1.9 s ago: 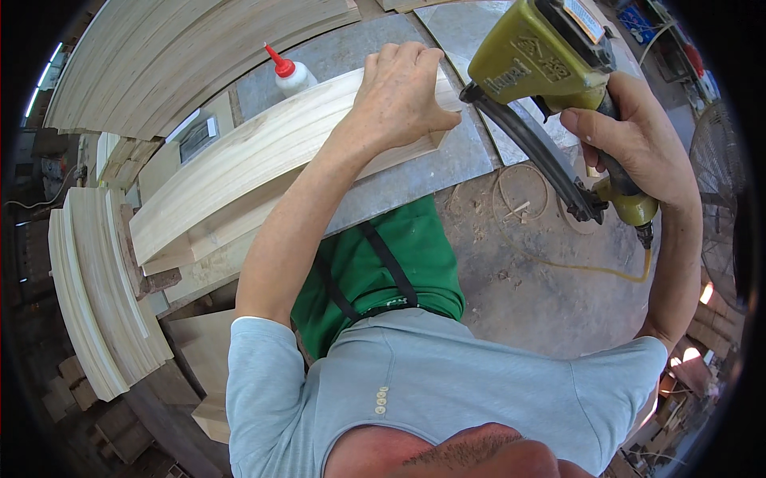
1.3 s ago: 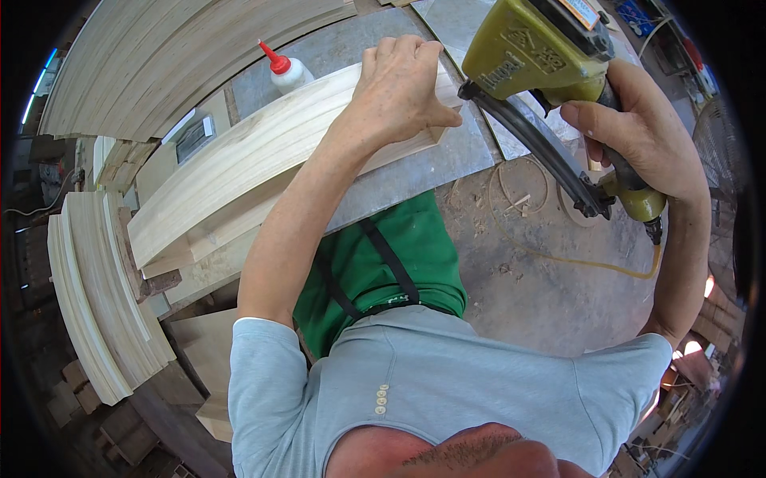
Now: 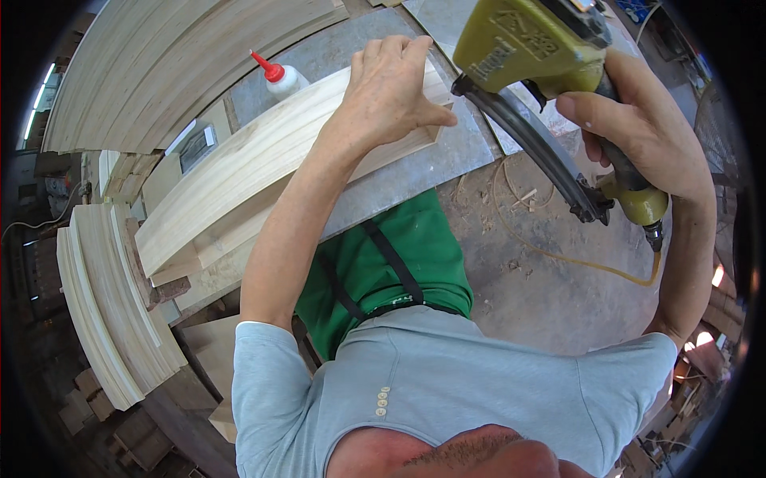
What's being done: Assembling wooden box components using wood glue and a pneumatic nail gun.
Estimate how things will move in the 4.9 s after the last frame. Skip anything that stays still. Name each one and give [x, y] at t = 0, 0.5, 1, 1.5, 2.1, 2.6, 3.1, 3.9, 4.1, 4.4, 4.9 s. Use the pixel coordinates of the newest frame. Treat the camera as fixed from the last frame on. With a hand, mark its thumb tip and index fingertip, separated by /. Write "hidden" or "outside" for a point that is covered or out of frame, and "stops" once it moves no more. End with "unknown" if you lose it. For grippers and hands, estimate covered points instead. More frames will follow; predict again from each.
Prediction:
olive-green pneumatic nail gun: [557, 72] [543, 60] [524, 64] [519, 67] [526, 36] outside outside [502, 9] [502, 12] [509, 13] [520, 47]
curved wooden box frame: [285, 165] [320, 137] [337, 121] [339, 118] [311, 138] [305, 169] [309, 170] [306, 170] [306, 170] [305, 170] [270, 188]
left hand: [444, 115]/[427, 43] [425, 99]/[401, 39] [397, 52]/[392, 48] [397, 51]/[391, 44] [399, 55]/[394, 48] [408, 61]/[403, 53] [414, 62]/[407, 52] [415, 59]/[402, 50] [415, 59]/[403, 50] [415, 59]/[402, 50] [265, 143]/[244, 110]
right hand: [560, 103]/[568, 88] [550, 82]/[549, 75] [533, 90]/[525, 78] [531, 93]/[519, 77] [537, 65]/[531, 55] [514, 26]/[514, 20] [505, 21]/[503, 12] [528, 35]/[526, 23] [528, 37]/[525, 24] [535, 36]/[533, 21] [527, 58]/[531, 56]

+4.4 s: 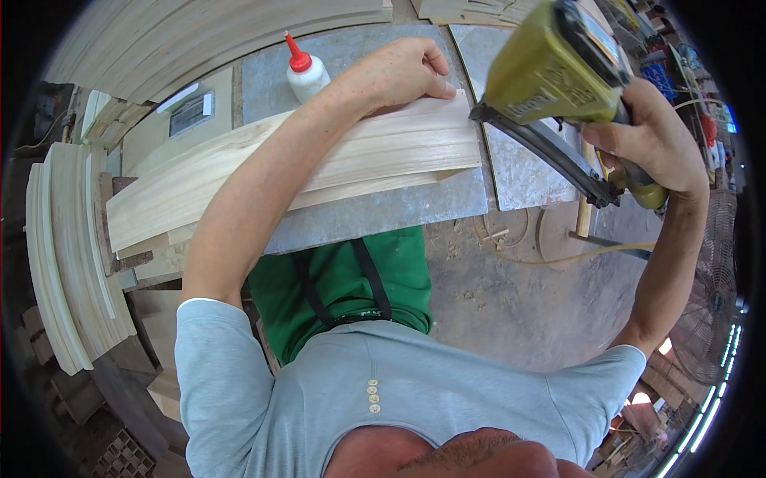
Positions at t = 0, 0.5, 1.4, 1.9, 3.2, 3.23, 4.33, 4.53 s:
olive-green pneumatic nail gun: [570, 93] [549, 109] [519, 106] hidden hidden hidden hidden hidden
curved wooden box frame: [297, 167] [260, 182] [253, 175] [221, 201] [193, 233] stops
left hand: [451, 94]/[439, 78] [271, 139]/[257, 93] [158, 225]/[135, 152] [128, 264]/[95, 232] [153, 261]/[119, 210] [153, 261]/[119, 208] [150, 260]/[127, 209] [153, 256]/[126, 210]
right hand: [586, 128]/[587, 108] [551, 122]/[555, 120] [517, 132]/[529, 108] [511, 129]/[519, 107] [157, 243]/[124, 205] [158, 244]/[124, 206] [164, 245]/[129, 213] [164, 244]/[131, 212]

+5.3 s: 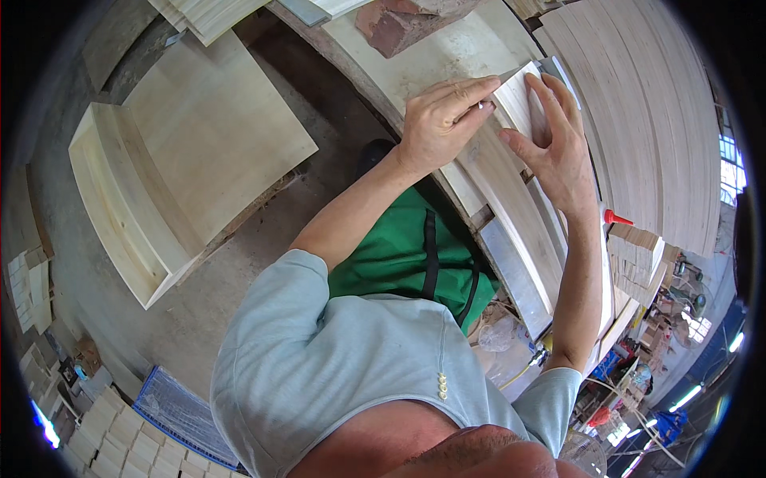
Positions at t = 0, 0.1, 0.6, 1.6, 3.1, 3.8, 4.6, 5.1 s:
olive-green pneumatic nail gun: hidden hidden hidden hidden [613, 132] [651, 154] [646, 139] [646, 140]
curved wooden box frame: [545, 203] [545, 204] [543, 206] [521, 199] [540, 197] [541, 180] [531, 160] [530, 160]
left hand: [488, 104]/[499, 80] [488, 104]/[500, 81] [481, 103]/[493, 78] [424, 78]/[437, 51] [482, 112]/[504, 91] [491, 119]/[508, 46] [532, 81]/[534, 92] unknown
right hand: [502, 132]/[529, 82] [501, 132]/[530, 82] [500, 132]/[527, 80] [545, 320]/[551, 316] [613, 165]/[607, 159] [649, 173]/[639, 165] [646, 161]/[636, 157] [644, 160]/[637, 159]

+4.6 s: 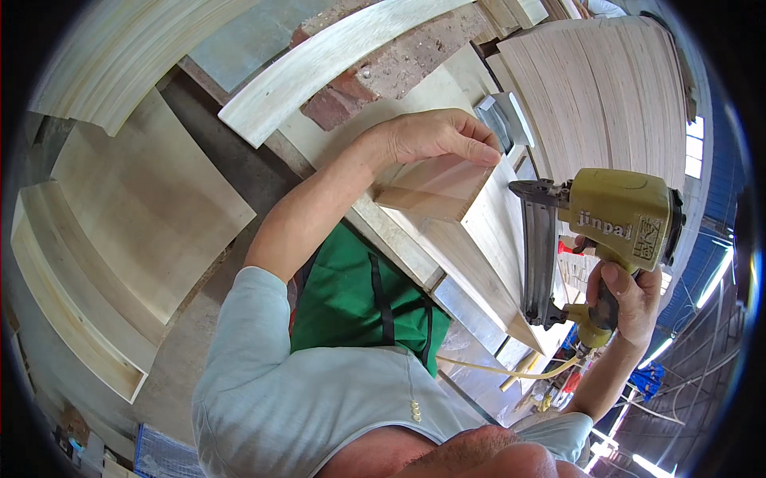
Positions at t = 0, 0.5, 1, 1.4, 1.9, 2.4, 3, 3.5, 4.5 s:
olive-green pneumatic nail gun: [615, 237] [616, 238] [614, 240] [608, 203] [609, 203] [617, 219] [604, 228] [630, 269] [551, 340]
curved wooden box frame: [491, 245] [490, 244] [490, 243] [493, 244] [495, 256] [492, 259] [492, 259] [489, 253] [460, 239]
right hand: [611, 267]/[600, 247] [609, 268]/[601, 251] [610, 269]/[600, 257] [612, 235]/[597, 219] [607, 232]/[597, 215] [607, 244]/[599, 223] [596, 253]/[590, 237] [622, 308]/[614, 287] [538, 344]/[544, 344]

